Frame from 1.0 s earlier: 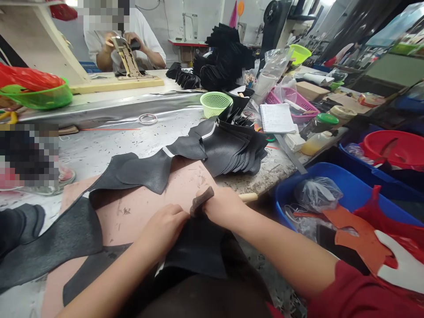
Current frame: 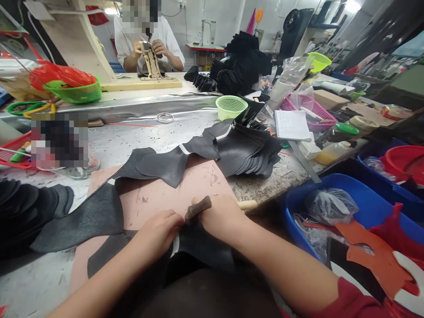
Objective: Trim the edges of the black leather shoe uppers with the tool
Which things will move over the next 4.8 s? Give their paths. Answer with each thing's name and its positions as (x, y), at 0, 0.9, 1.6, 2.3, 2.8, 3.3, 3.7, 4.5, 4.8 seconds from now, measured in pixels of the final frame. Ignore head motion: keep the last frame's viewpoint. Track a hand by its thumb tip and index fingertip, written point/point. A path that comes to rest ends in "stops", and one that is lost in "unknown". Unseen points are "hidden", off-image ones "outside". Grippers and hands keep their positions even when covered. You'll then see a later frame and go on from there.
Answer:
hammer with wooden handle: (208, 207) (206, 214) (213, 200) (206, 208) (196, 209) (183, 215) (169, 222) (152, 223) (145, 226)
black leather shoe upper: (179, 246) (177, 256) (193, 238) (190, 240) (185, 245) (178, 254) (172, 259) (164, 266) (166, 266)
left hand: (176, 226)/(186, 229) (171, 230)/(180, 231) (181, 222)/(187, 224) (170, 226)/(178, 230) (157, 233)/(169, 235) (144, 240)/(157, 242) (134, 253)/(145, 249) (115, 272)/(133, 261) (114, 273)/(128, 265)
right hand: (204, 211)/(200, 213) (201, 214)/(199, 216) (207, 203)/(205, 204) (199, 208)/(195, 211) (189, 215)/(187, 217) (176, 222)/(173, 225) (165, 228)/(162, 229) (147, 229)/(146, 231) (143, 231)/(143, 233)

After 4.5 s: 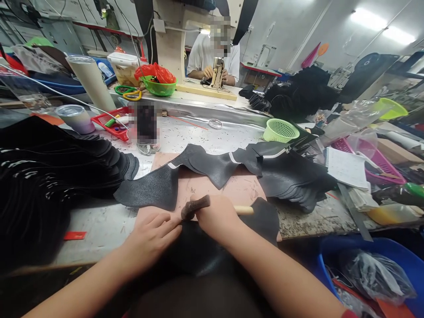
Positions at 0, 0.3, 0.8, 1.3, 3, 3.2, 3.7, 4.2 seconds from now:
hammer with wooden handle: (204, 207) (197, 206) (286, 201) (274, 215) (306, 223) (272, 204) (275, 202) (275, 197)
black leather shoe upper: (211, 247) (212, 248) (247, 228) (166, 158) (171, 166) stops
black leather shoe upper: (230, 163) (230, 163) (230, 163) (230, 163) (234, 250) (225, 243) (225, 250) (226, 249)
left hand: (171, 234)/(182, 231) (171, 234)/(178, 233) (242, 251)/(244, 241) (181, 148)/(182, 148) (248, 238)/(238, 240) (246, 213)/(243, 213) (242, 211)/(249, 210) (242, 210)/(247, 211)
right hand: (201, 210)/(196, 211) (196, 210)/(193, 212) (268, 204)/(261, 202) (265, 216)/(255, 212) (283, 215)/(275, 215) (271, 205)/(265, 206) (272, 203)/(267, 205) (270, 200)/(266, 204)

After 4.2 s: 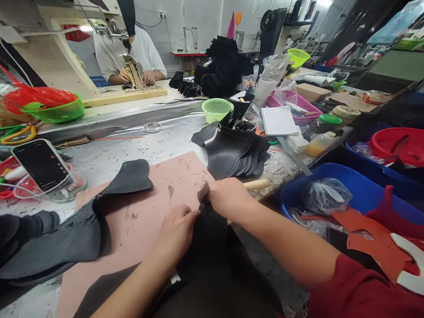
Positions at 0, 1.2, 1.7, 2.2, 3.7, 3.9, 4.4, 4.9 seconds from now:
hammer with wooden handle: (215, 190) (208, 214) (201, 220) (194, 228) (180, 244) (174, 254) (173, 252) (152, 271)
black leather shoe upper: (185, 269) (175, 281) (172, 281) (165, 285) (157, 290) (155, 294) (143, 308) outside
left hand: (191, 217)/(200, 213) (179, 239)/(186, 241) (170, 251)/(179, 253) (159, 264)/(172, 260) (145, 272)/(158, 272) (140, 275)/(154, 275) (126, 289)/(141, 288) (105, 303)/(122, 301)
right hand: (210, 195)/(210, 201) (204, 216)/(201, 218) unknown

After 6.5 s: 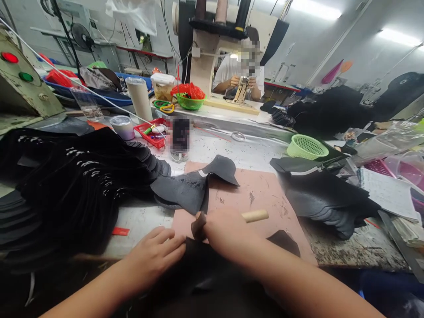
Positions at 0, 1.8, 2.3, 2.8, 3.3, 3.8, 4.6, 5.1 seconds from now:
hammer with wooden handle: (211, 223) (308, 231) (304, 228) (324, 242) (346, 257) stops
black leather shoe upper: (219, 269) (211, 164) (202, 167) stops
black leather shoe upper: (309, 178) (309, 178) (307, 165) (289, 176) (256, 213) (251, 220) (251, 227) (255, 238)
left hand: (172, 251)/(187, 250) (229, 167)/(221, 163) (301, 161)/(294, 159) (287, 172)/(279, 161) (245, 206)/(249, 202) (241, 219)/(246, 212) (240, 223)/(249, 217) (249, 234)/(262, 231)
right hand: (204, 229)/(202, 230) (299, 222)/(292, 220) (295, 217)/(293, 221) unknown

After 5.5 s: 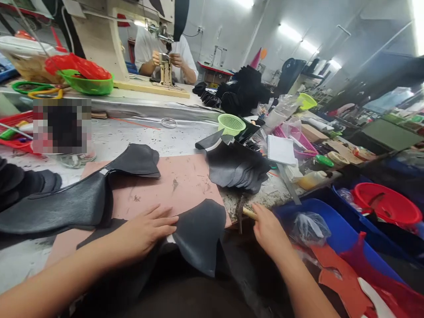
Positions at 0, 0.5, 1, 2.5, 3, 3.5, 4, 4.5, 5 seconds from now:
hammer with wooden handle: (248, 213) (245, 200) (229, 193) (212, 200) (205, 207) (194, 212) (210, 199) (209, 208) (200, 213)
black leather shoe upper: (172, 238) (179, 236) (191, 238) (180, 240) (175, 240) (170, 240) (185, 238) (188, 235) (184, 238)
left hand: (158, 230)/(177, 231) (204, 208)/(203, 202) (204, 206)/(207, 205) (184, 213)/(190, 219) (172, 220)/(181, 224) (164, 222)/(169, 230) (173, 217)/(177, 223) (175, 218)/(180, 223) (162, 221)/(168, 227)
right hand: (258, 222)/(249, 207) (238, 198)/(235, 198) (226, 192)/(223, 193) (214, 202)/(209, 205) (204, 209)/(199, 211) (193, 213)/(187, 217) (205, 205)/(199, 205) (205, 210)/(200, 211) (197, 214)/(191, 215)

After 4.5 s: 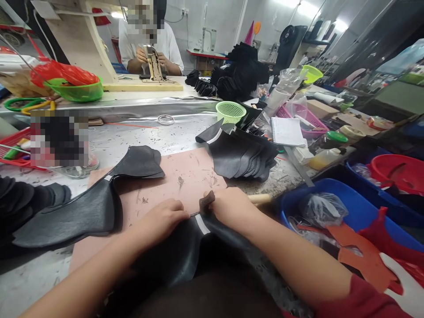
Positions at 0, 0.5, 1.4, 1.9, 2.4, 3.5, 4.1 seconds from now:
hammer with wooden handle: (217, 201) (208, 207) (189, 210) (178, 210) (167, 212) (227, 199) (220, 198)
black leather shoe upper: (199, 231) (196, 234) (183, 242) (179, 242) (178, 245) (199, 230) (200, 226)
left hand: (184, 215)/(190, 219) (172, 219)/(179, 224) (149, 225)/(160, 231) (141, 227)/(148, 235) (137, 259)/(144, 248) (186, 225)/(189, 227) (192, 223)/(194, 221)
right hand: (213, 204)/(208, 205) (205, 208)/(200, 211) (182, 216)/(179, 218) (175, 217)/(172, 222) (165, 217)/(162, 220) (217, 201)/(214, 200) (214, 199)/(210, 202)

